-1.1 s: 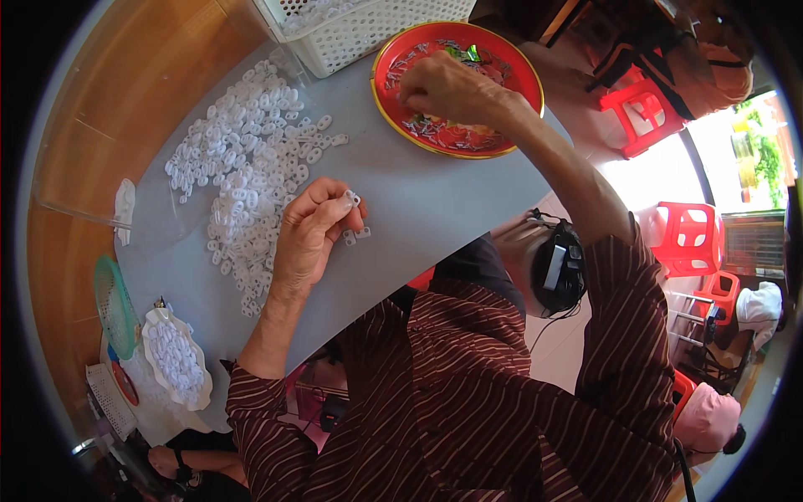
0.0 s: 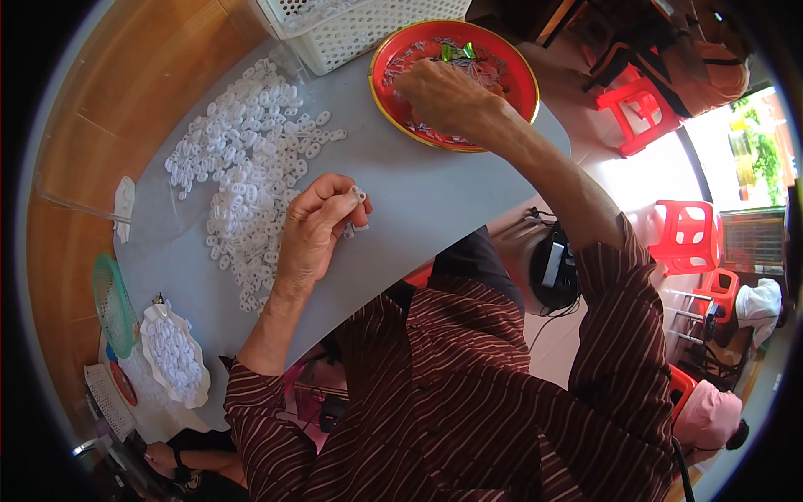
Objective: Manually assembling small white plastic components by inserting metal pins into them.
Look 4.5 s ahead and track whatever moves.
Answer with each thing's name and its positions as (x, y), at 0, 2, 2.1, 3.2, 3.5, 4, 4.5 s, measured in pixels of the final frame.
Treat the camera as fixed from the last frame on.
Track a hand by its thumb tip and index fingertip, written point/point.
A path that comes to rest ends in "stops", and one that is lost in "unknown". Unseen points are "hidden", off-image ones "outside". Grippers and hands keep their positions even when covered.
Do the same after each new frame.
left hand: (349, 196)/(356, 196) (355, 195)/(361, 203) (355, 194)/(361, 202) (358, 198)/(362, 196) (317, 182)/(320, 179) (313, 134)/(311, 128) (337, 147)/(334, 139)
right hand: (418, 102)/(420, 98) (369, 188)/(370, 162) (369, 191)/(368, 166) (370, 189)/(374, 188) (376, 182)/(376, 180) (371, 193)/(373, 189) (372, 191)/(374, 184)

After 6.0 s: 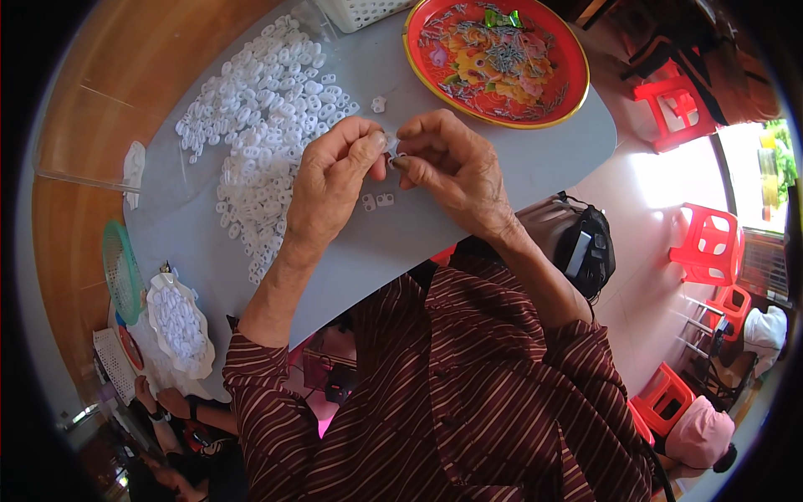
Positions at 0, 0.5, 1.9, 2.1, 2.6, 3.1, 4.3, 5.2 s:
white plastic two-hole piece: (400, 158) (399, 156) (396, 159) (397, 161) (399, 165) (396, 168) (400, 135) hidden
white plastic oval shell: (389, 142) (396, 144) (395, 153) (396, 155) (396, 159) (395, 161) (397, 133) hidden
left hand: (376, 134)/(384, 148) (389, 138)/(390, 148) (383, 144)/(380, 157) (385, 146)/(378, 161) (385, 150)/(375, 165) (385, 151)/(377, 166) (383, 153)/(383, 159) (331, 129)/(349, 139)
right hand: (405, 162)/(405, 135) (408, 161)/(401, 131) (405, 173)/(399, 139) (403, 175)/(397, 145) (393, 182)/(399, 154) (395, 186)/(400, 154) (406, 131)/(403, 117) (401, 199)/(399, 192)

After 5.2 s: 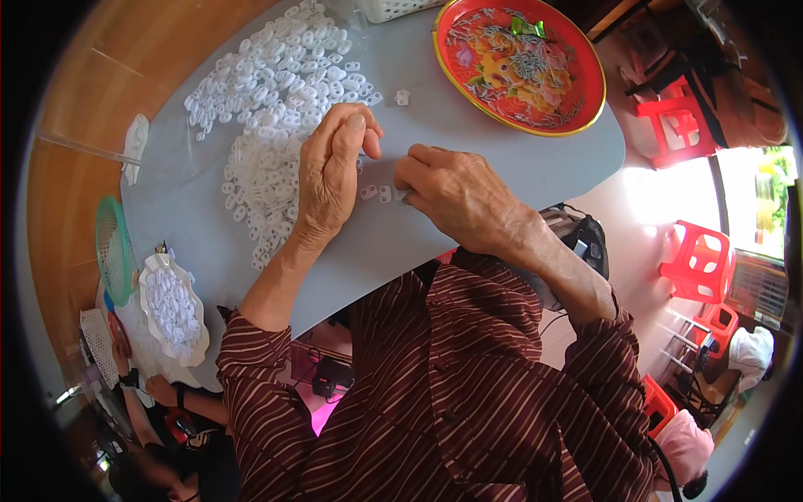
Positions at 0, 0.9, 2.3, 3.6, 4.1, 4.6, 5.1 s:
white plastic two-hole piece: (403, 195) (421, 153) (423, 170) (422, 161) (425, 160) (425, 157) (430, 165)
left hand: (356, 116)/(372, 128) (408, 144)/(420, 167) (420, 172)/(419, 179) (417, 160)/(420, 173) (420, 161)/(424, 169) (419, 159)/(424, 168) (425, 166)/(428, 175)
right hand: (418, 193)/(416, 186) (435, 157)/(429, 142) (498, 78)/(491, 73) (440, 152)/(435, 147) (437, 148)/(437, 130) (436, 150)/(437, 132) (437, 155)/(439, 156)

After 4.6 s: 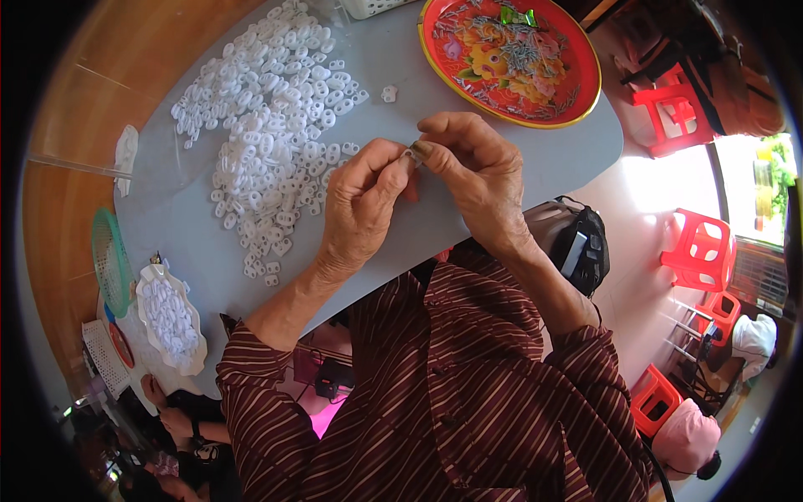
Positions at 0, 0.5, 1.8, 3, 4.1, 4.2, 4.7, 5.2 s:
white plastic two-hole piece: (413, 156) (419, 164) (430, 147) (434, 140) (422, 157) stops
left hand: (408, 158)/(413, 166) (414, 165)/(418, 174) (337, 99)/(346, 105) (400, 147)/(402, 138) (401, 131)/(414, 144) (402, 132)/(414, 146) (416, 143)/(412, 154) (409, 140)/(396, 163)
right hand: (425, 148)/(425, 129) (427, 153)/(429, 154) (437, 152)/(439, 151) (444, 146)/(443, 145) (430, 163)/(430, 146) (429, 164)/(432, 144) (434, 165)/(436, 135) (416, 179)/(422, 136)

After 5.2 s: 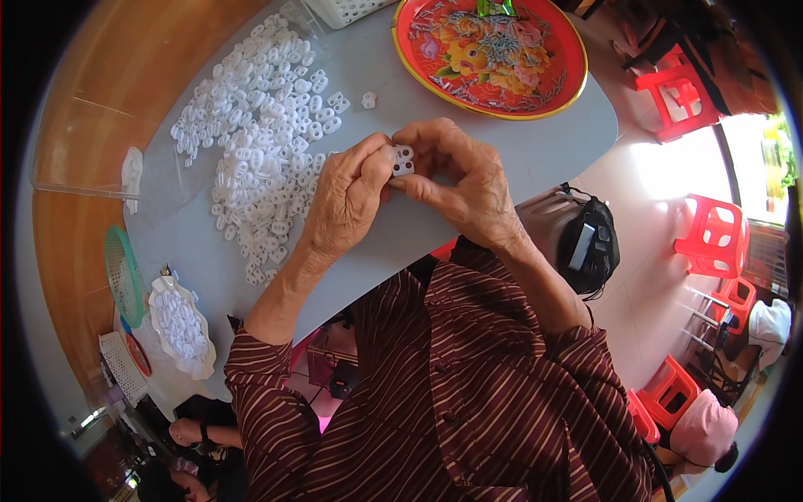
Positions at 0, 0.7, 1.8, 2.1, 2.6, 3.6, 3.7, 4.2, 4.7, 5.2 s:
white plastic oval shell: (403, 154) (408, 170) hidden hidden hidden hidden hidden hidden hidden hidden
white plastic two-hole piece: hidden hidden hidden hidden (355, 108) (384, 138) (386, 137) (396, 160) (405, 173) (407, 175)
left hand: (388, 144)/(380, 167) (390, 162)/(386, 174) (406, 170)/(406, 177) (409, 171)/(410, 175) (411, 170)/(412, 174) (362, 132)/(384, 146) (365, 134)/(386, 145) (389, 158)/(398, 168) (400, 173)/(405, 180) (406, 176)/(407, 180)
right hand: (400, 181)/(402, 138) (406, 185)/(412, 160) (326, 67)/(323, 66) (353, 101)/(347, 96) (361, 97)/(358, 96) (404, 137)/(387, 124) (406, 137)/(389, 124) (436, 101)/(434, 93) (482, 71)/(479, 65) (475, 73)/(477, 70)

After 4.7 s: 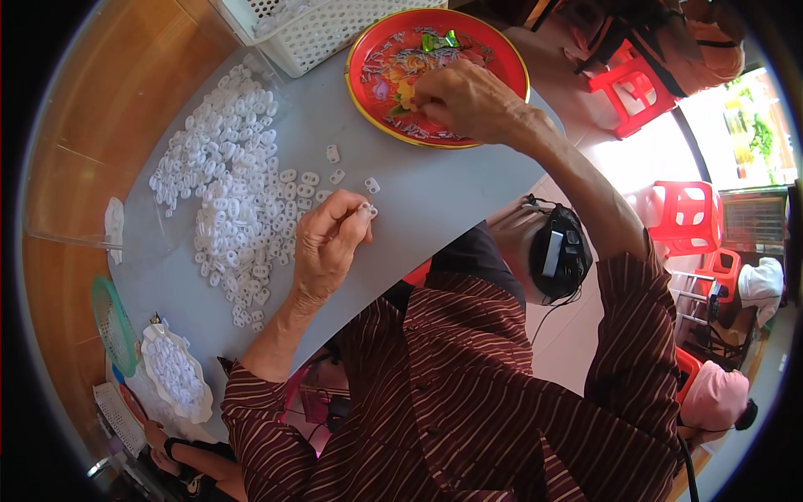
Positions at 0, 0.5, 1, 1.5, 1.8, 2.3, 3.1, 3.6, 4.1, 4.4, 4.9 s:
small metal pin: hidden hidden hidden hidden hidden hidden (385, 187) (376, 199) (374, 199) (376, 201) hidden
right hand: (431, 104)/(427, 99) (424, 107)/(425, 104) (423, 110)/(427, 104) (395, 93)/(397, 91) (391, 98)/(394, 98) (388, 97)/(391, 98) (402, 192)/(392, 184) (388, 196)/(379, 175) (387, 198)/(383, 172) (389, 201)/(383, 179) (383, 204)/(386, 202)

